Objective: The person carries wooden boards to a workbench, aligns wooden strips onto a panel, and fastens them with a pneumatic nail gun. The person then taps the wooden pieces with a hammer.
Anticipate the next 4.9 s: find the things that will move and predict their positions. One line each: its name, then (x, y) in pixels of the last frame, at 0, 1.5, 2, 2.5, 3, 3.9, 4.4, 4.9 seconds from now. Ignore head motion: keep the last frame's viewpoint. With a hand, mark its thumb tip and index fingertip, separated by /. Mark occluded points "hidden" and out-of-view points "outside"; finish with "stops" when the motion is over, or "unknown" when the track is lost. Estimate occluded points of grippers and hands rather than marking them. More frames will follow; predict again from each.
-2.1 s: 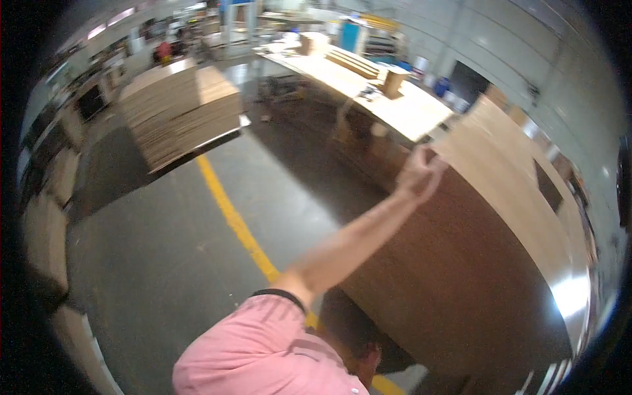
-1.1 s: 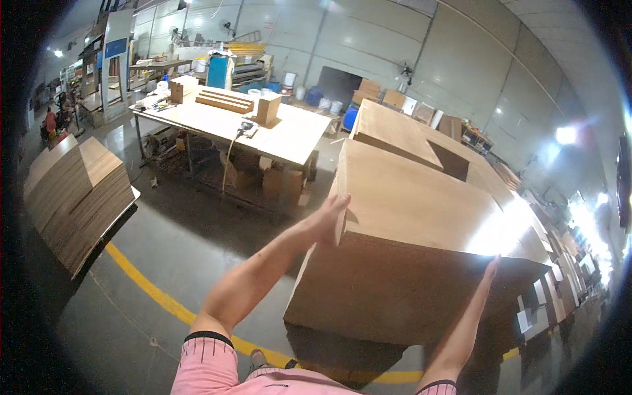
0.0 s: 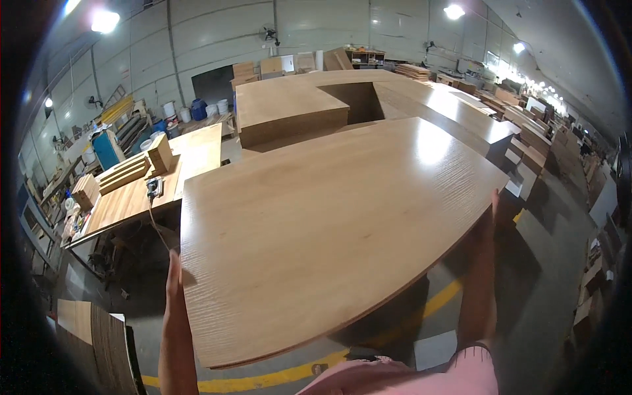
bundle of wooden boards: (336, 227) (240, 358) (128, 326) (143, 262) (177, 213) (190, 183) (184, 176) (179, 169)
left hand: (181, 250)/(201, 241) (136, 358)/(149, 343) unknown
right hand: (498, 193)/(477, 179) (421, 337)/(409, 301) (205, 293)/(191, 273) (195, 228)/(187, 232) (220, 177)/(217, 182) (216, 149)/(218, 149) (222, 171)/(225, 170) (211, 203)/(220, 213)

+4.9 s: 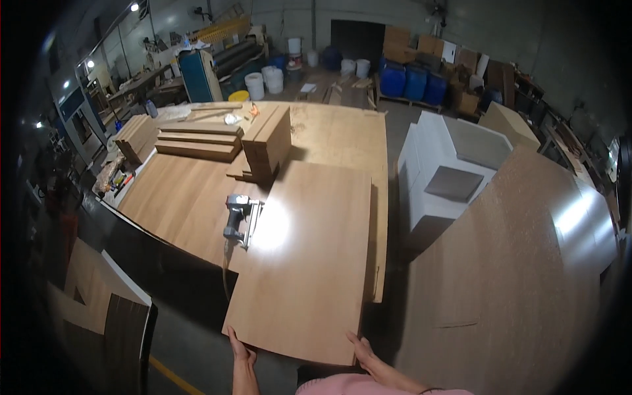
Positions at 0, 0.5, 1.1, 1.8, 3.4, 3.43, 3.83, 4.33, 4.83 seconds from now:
bundle of wooden boards: (306, 257) (314, 237) (312, 236) (325, 256) stops
left hand: (227, 323)/(243, 315) (238, 299)/(253, 303) (252, 299)/(267, 300) (309, 358)/(310, 364) unknown
right hand: (349, 328)/(350, 331) (372, 293)/(372, 302) (367, 315)/(357, 315) (347, 385)/(344, 383) outside outside unknown

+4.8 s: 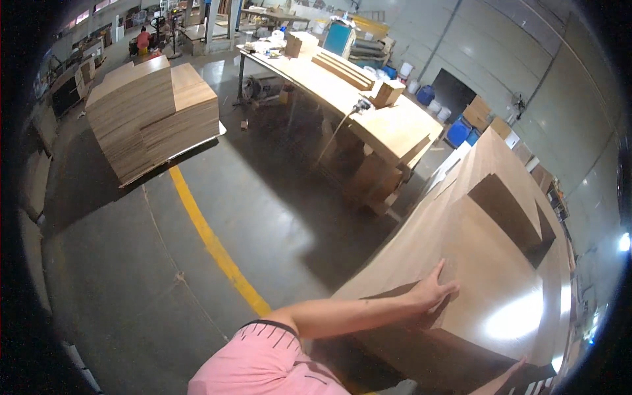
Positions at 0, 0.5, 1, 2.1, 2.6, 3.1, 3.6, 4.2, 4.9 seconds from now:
bundle of wooden boards: (494, 281) (441, 298) (440, 305) (416, 321) (392, 316) (332, 182) (328, 139) (350, 149) (357, 162)
left hand: (456, 283)/(439, 262) (386, 261)/(389, 244) (413, 200)/(409, 214) (349, 208)/(358, 216) (238, 220)/(259, 219) (127, 202)/(141, 188) (167, 142)/(176, 147) (257, 125)/(267, 130) unknown
right hand: (549, 347)/(545, 342) (521, 386)/(517, 374) (509, 386)/(508, 373) (482, 394)/(483, 382) (486, 359)/(486, 342) (418, 265)/(420, 240) (396, 193)/(392, 185) (412, 182)/(406, 177) (421, 168)/(417, 166)

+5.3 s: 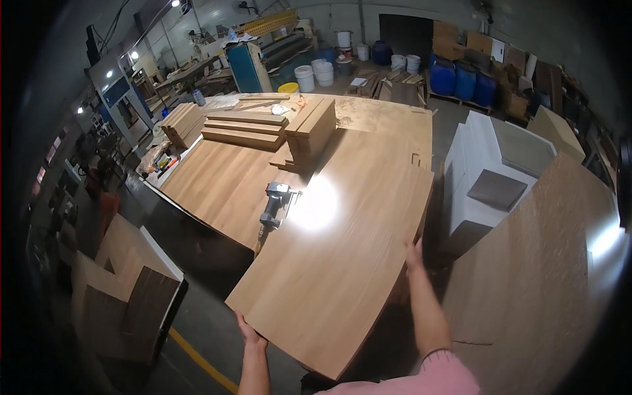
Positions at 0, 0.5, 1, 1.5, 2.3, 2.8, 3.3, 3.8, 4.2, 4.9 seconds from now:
bundle of wooden boards: (336, 252) (333, 259) (326, 271) (326, 279) (349, 208) (352, 208) (341, 222) (348, 225) stops
left hand: (235, 307)/(254, 298) (242, 299)/(248, 295) (246, 321)/(249, 321) (247, 306)/(263, 299) (281, 242)/(288, 244) (274, 250)/(287, 257) (260, 259)/(276, 263) (274, 319)/(271, 324) outside unknown
right hand: (407, 234)/(418, 232) (373, 325)/(388, 319) (370, 356)/(370, 349) (374, 366)/(369, 359) (411, 280)/(400, 280) (399, 286)/(396, 281) (385, 306)/(385, 298) (325, 371)/(332, 368) outside unknown

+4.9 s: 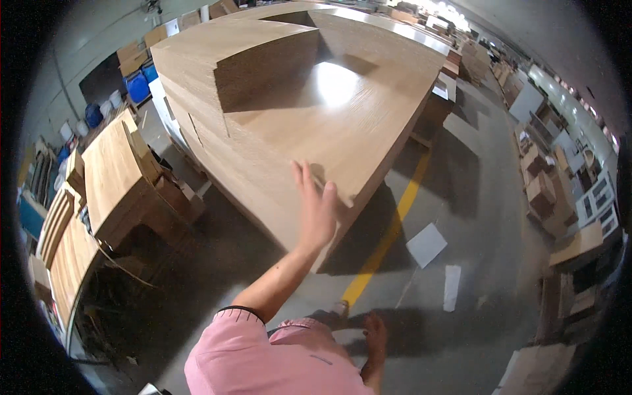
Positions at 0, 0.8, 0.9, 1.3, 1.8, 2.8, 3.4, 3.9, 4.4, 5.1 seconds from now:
bundle of wooden boards: (331, 118) (331, 118) (354, 114) (356, 137) (346, 155) (349, 178) (350, 202) (339, 241) (232, 343) (146, 295)
left hand: (331, 184)/(306, 160) (347, 193)/(307, 192) (360, 203)/(321, 199) (382, 241)/(355, 234) (355, 240)/(333, 231) (241, 222)/(253, 225) (234, 255)/(236, 259) (238, 341)/(233, 330) outside unknown
right hand: (368, 318)/(371, 313) (419, 240)/(414, 236) (424, 228)/(419, 226) (424, 125)/(406, 127) (428, 142)/(411, 145) (455, 126)/(439, 126) (470, 136)/(454, 129) (456, 167)/(429, 152) (350, 227)/(305, 213) (178, 210)/(170, 216)

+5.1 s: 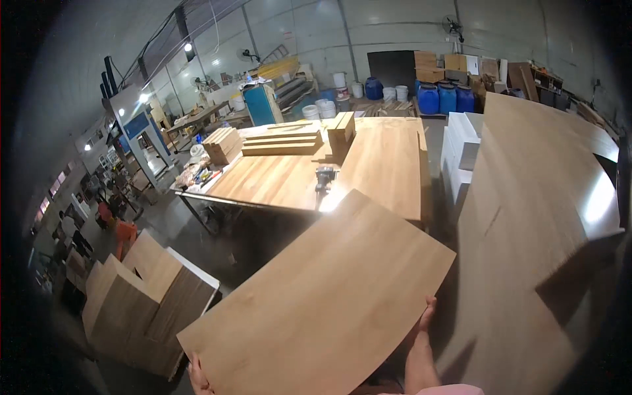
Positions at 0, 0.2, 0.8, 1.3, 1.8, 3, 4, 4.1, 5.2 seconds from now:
bundle of wooden boards: (321, 301) (325, 282) (345, 249) (356, 228) (376, 215) (382, 165) stops
right hand: (432, 292)/(418, 282) (428, 265)/(414, 261) (381, 276)/(384, 278) (378, 270)/(372, 274) (430, 253)/(416, 255) (449, 174)/(454, 176) (446, 243)/(442, 252) (439, 258)/(434, 268) (252, 277)/(256, 277)

